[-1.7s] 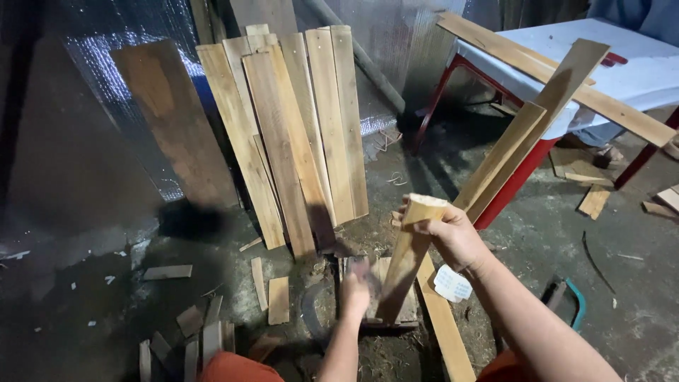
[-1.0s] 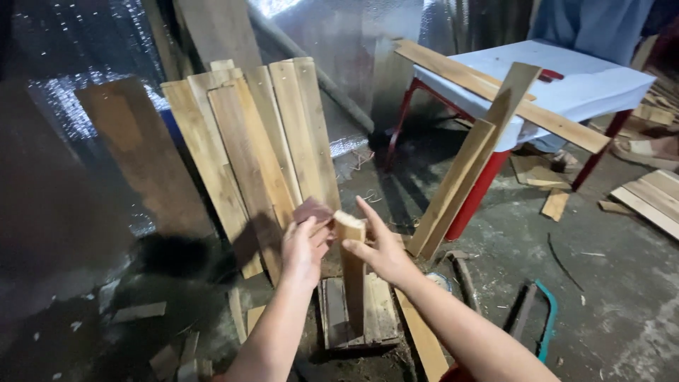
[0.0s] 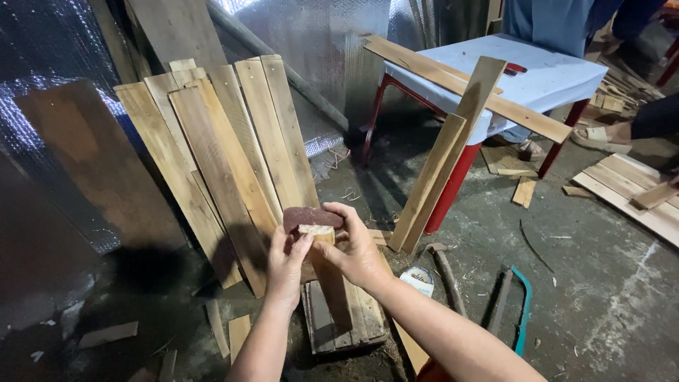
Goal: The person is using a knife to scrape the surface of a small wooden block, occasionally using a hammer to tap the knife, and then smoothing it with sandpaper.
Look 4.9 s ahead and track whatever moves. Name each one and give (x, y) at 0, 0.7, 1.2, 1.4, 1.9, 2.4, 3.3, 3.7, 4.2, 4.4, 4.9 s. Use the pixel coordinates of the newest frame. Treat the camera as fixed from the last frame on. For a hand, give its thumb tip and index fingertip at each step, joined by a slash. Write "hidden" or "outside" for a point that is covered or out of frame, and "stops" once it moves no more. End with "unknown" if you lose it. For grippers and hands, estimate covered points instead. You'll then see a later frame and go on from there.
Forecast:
short wooden slat: (331, 278) (327, 278) (332, 280) (333, 282) (326, 285) (300, 281) (286, 272) (294, 281) (299, 288) stops
dark red sandpaper: (312, 219) (320, 220) (325, 220) (324, 219) (311, 220) (301, 263) hidden hidden (281, 226) (283, 228) (288, 233)
left hand: (315, 233)/(302, 221) (312, 231)/(294, 208) (336, 232)/(315, 209) (343, 236)/(314, 209) (321, 239)/(302, 211) (264, 234)/(262, 215) (257, 235)/(259, 215) (275, 238)/(269, 220) stops
right hand: (314, 248)/(327, 205) (320, 242)/(333, 204) (327, 243)/(322, 223) (327, 246)/(322, 223) (337, 255)/(312, 223) (313, 289)/(298, 264) (304, 288)/(289, 258) (306, 286)/(275, 240) (296, 271)/(283, 233) (310, 287)/(296, 247) (295, 289)/(280, 246)

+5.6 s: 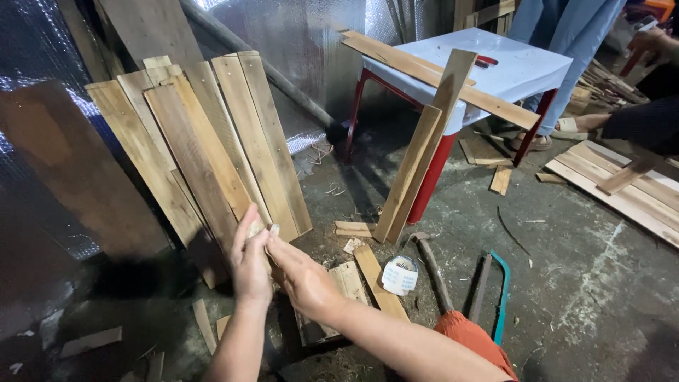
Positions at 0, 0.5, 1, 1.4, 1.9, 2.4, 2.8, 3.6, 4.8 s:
short wooden slat: (275, 267) (296, 283) (292, 281) (280, 267) (270, 265) (267, 263) (240, 250) (280, 260) (275, 265)
dark red sandpaper: (274, 231) (273, 218) (272, 231) (289, 261) (305, 292) (298, 283) (248, 242) (298, 264) hidden
left hand: (262, 236)/(255, 208) (281, 238)/(266, 207) (262, 236)/(255, 214) (256, 234)/(258, 208) (226, 229)/(234, 220) (222, 232)/(234, 208) (216, 233)/(224, 216) (271, 245)/(266, 236) (257, 237)/(245, 219)
right hand: (286, 277)/(267, 240) (300, 258)/(276, 224) (294, 257)/(273, 230) (300, 258)/(280, 237) (319, 296)/(309, 292) (298, 286)/(292, 261) (271, 286)/(248, 248) (311, 282)/(299, 262) (301, 286)/(295, 266)

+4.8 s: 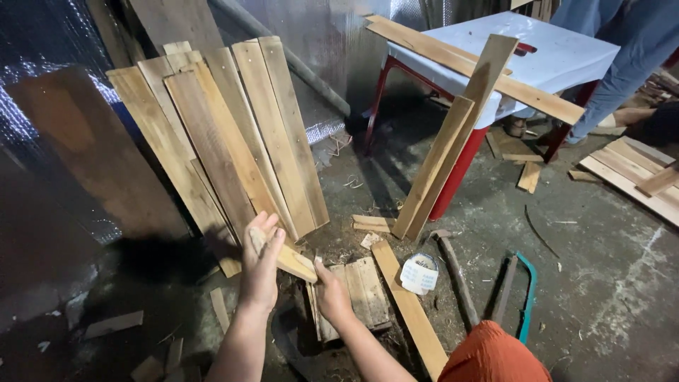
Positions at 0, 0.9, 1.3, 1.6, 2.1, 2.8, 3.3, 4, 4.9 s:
dark red sandpaper: hidden (286, 236) hidden hidden hidden hidden hidden (325, 244) (315, 244)
left hand: (279, 234)/(266, 214) (256, 243)/(279, 215) (250, 238)/(261, 211) (250, 230)/(256, 208) (252, 236)/(256, 209) (284, 251)/(297, 215) (292, 255)/(308, 219) (288, 263)/(312, 227) (288, 277)/(316, 234)
right hand: (322, 283)/(316, 263) (304, 274)/(281, 240) (317, 262)/(313, 255) (323, 283)/(309, 256) (314, 273)/(306, 246) (315, 260)/(314, 249) (321, 256)/(321, 256) (318, 260)/(317, 255) (312, 260)/(310, 257)

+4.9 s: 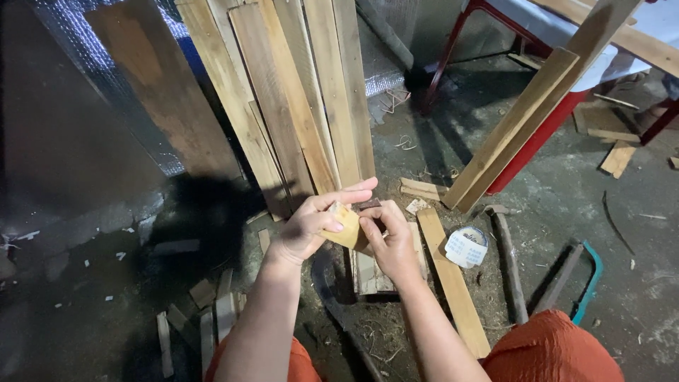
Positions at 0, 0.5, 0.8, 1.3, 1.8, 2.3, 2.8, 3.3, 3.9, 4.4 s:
dark red sandpaper: (367, 206) (379, 206) (382, 205) (374, 212) (374, 217) (376, 217) hidden hidden (387, 210) hidden
left hand: (339, 234)/(372, 195) (341, 237)/(373, 198) (339, 237)/(372, 196) (340, 241)/(375, 203) (339, 245)/(375, 204) (340, 246)/(375, 204) (348, 251)/(382, 206) (355, 254)/(387, 207) (341, 223)/(354, 192) (340, 254)/(369, 203)
right hand: (362, 221)/(360, 218) (371, 217)/(370, 219) (379, 212)/(373, 213) (365, 221)/(366, 226) (365, 225)/(365, 225) (374, 221)/(372, 221) (369, 224)/(368, 225) (375, 224)/(377, 227) (381, 220)/(378, 212) (354, 229)/(354, 230)

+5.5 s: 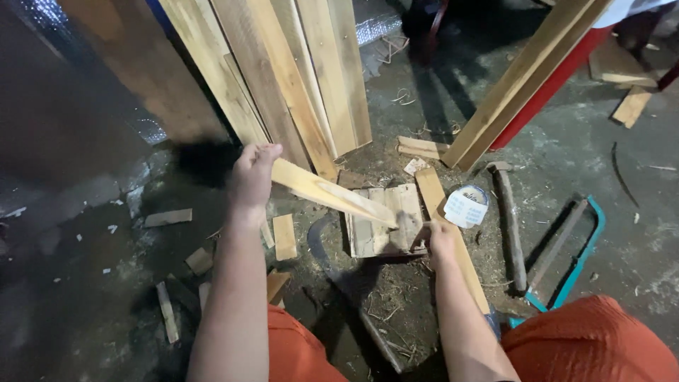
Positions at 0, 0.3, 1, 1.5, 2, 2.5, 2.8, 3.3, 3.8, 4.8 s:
short wooden slat: (329, 194) (327, 193) (323, 194) (315, 187) (320, 187) (327, 186) (336, 190) (340, 189) (335, 187) (330, 181)
dark red sandpaper: (421, 237) (404, 227) (409, 244) stops
long curved knife: (348, 292) (348, 292) (348, 292) (324, 283) (297, 265) (296, 262) (230, 229) (248, 222) (264, 225) (323, 216)
left hand: (280, 142)/(277, 147) (273, 142)/(276, 140) (240, 142)/(255, 151) (229, 142)/(258, 152) (238, 133)/(252, 157) (251, 131)/(265, 153) (270, 134)/(275, 147) (269, 144)/(273, 149) (265, 132)/(274, 146) (265, 136)/(271, 143)
right hand: (431, 223)/(426, 226) (420, 230)/(418, 223) (348, 280)/(369, 275) (358, 317)/(359, 295) (335, 310)/(337, 299) (339, 267)/(344, 250) (332, 248)/(335, 244) (328, 254)/(335, 261) (329, 259)/(331, 262) (346, 249)/(343, 244)

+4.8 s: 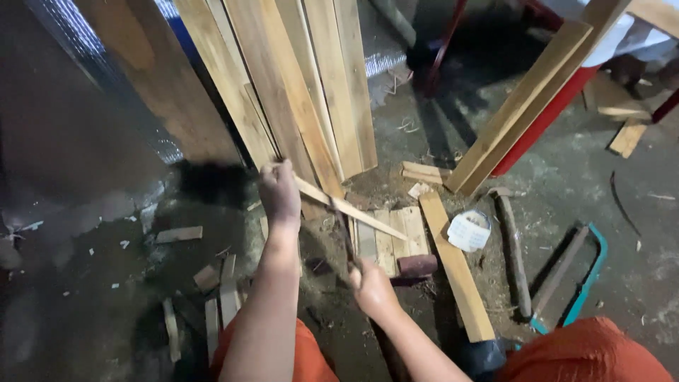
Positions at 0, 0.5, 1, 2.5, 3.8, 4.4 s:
short wooden slat: (343, 206) (345, 209) (346, 213) (333, 213) (316, 215) (305, 215)
long curved knife: (346, 236) (365, 243) (368, 247) (376, 254) (343, 236) (365, 252)
left hand: (285, 163)/(289, 170) (287, 164)/(287, 173) (288, 170)/(290, 180) (269, 174)/(275, 177) (237, 170)/(237, 181) (221, 173)/(223, 182)
right hand: (356, 273)/(352, 268) (366, 270)/(364, 262) (371, 277)/(371, 272) (382, 288)/(383, 286) (363, 283)/(365, 281) (371, 275)/(374, 272)

